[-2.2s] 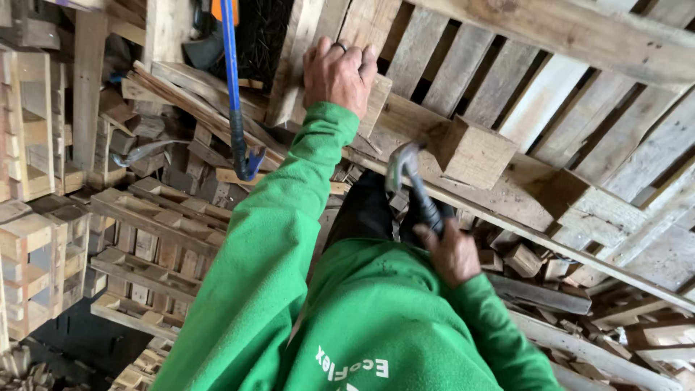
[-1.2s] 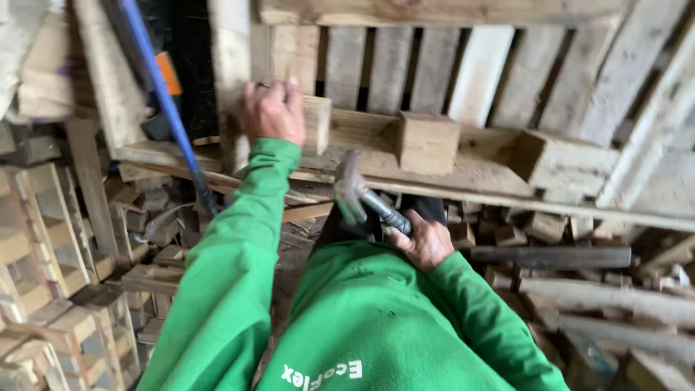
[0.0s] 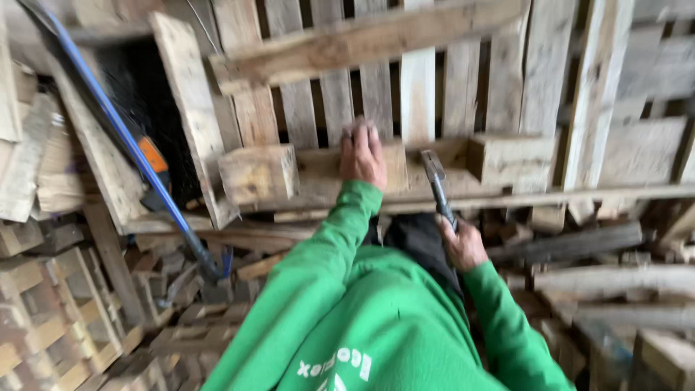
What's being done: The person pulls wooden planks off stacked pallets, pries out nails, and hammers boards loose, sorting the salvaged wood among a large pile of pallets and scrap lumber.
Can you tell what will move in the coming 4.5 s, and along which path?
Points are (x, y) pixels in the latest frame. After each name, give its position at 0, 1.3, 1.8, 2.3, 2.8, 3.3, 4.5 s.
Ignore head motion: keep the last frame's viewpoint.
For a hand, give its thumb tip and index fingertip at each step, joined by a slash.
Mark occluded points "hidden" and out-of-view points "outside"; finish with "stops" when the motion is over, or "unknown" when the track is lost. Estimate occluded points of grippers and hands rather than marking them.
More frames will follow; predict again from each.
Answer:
claw hammer with dark grip: (439, 193) (584, 90) stops
long brown wooden plank: (369, 41) (382, 70) (384, 78) (403, 180) (406, 184) (393, 176) (372, 155)
left hand: (373, 129)/(370, 120) (365, 120)/(374, 82) (369, 120)/(363, 55) (369, 196)/(374, 150) (364, 188)/(371, 139) (367, 193)/(373, 142) (252, 156)/(238, 157)
right hand: (437, 215)/(443, 229) (540, 110)/(538, 113) (591, 101)/(565, 99) (554, 158)/(548, 151) (539, 162)/(537, 152) (545, 172)/(544, 160) (455, 161)/(448, 126)

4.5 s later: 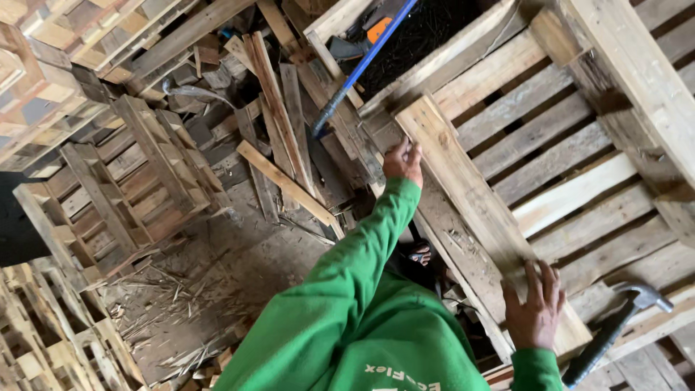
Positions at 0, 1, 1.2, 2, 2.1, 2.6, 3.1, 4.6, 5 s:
long brown wooden plank: (489, 223) (456, 223) stops
handful of dark nails: hidden hidden hidden hidden (440, 8) (425, 20) (431, 38) hidden (525, 314)
left hand: (422, 135)/(410, 123) (410, 41)/(399, 16) (408, 42)/(400, 18) outside outside outside outside/(425, 18) (532, 371)/(530, 371) (529, 336)/(530, 331)
right hand: (505, 283)/(527, 263) (411, 43)/(425, 5) (417, 33)/(425, 13) (434, 11)/(439, 1) (437, 6)/outside (480, 29)/(474, 19) (441, 51)/(450, 46) (555, 367)/(544, 365) (565, 342)/(588, 358)

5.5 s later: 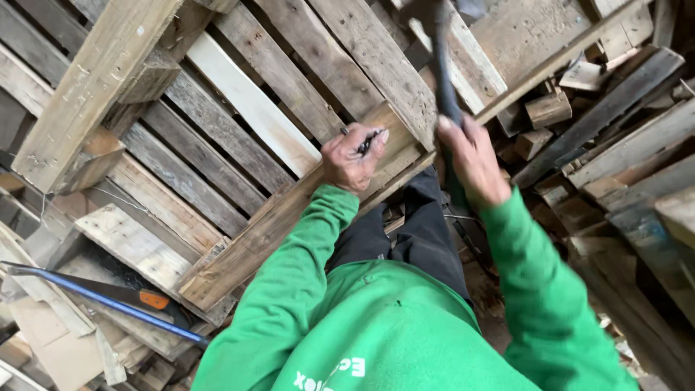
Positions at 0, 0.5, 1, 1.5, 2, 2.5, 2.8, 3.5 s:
claw hammer with dark grip: (445, 87) (438, 209) (437, 205) (441, 205) outside outside (404, 228) hidden
handful of dark nails: (366, 142) (375, 139) (383, 137) (390, 139) (366, 121) (346, 109) (339, 111) (338, 100)
left hand: (383, 136)/(379, 129) (393, 136)/(391, 126) (399, 132)/(398, 122) (407, 131)/(406, 118) (379, 107)/(378, 114) (355, 92)/(351, 98) (345, 95)/(346, 99) (341, 88)/(339, 79)
right hand: (433, 121)/(436, 137) (419, 245)/(420, 251) (426, 242)/(435, 242) (443, 236)/(451, 235) (580, 326)/(534, 275) (651, 320)/(605, 299) (474, 220)/(468, 231) (627, 285)/(596, 282)

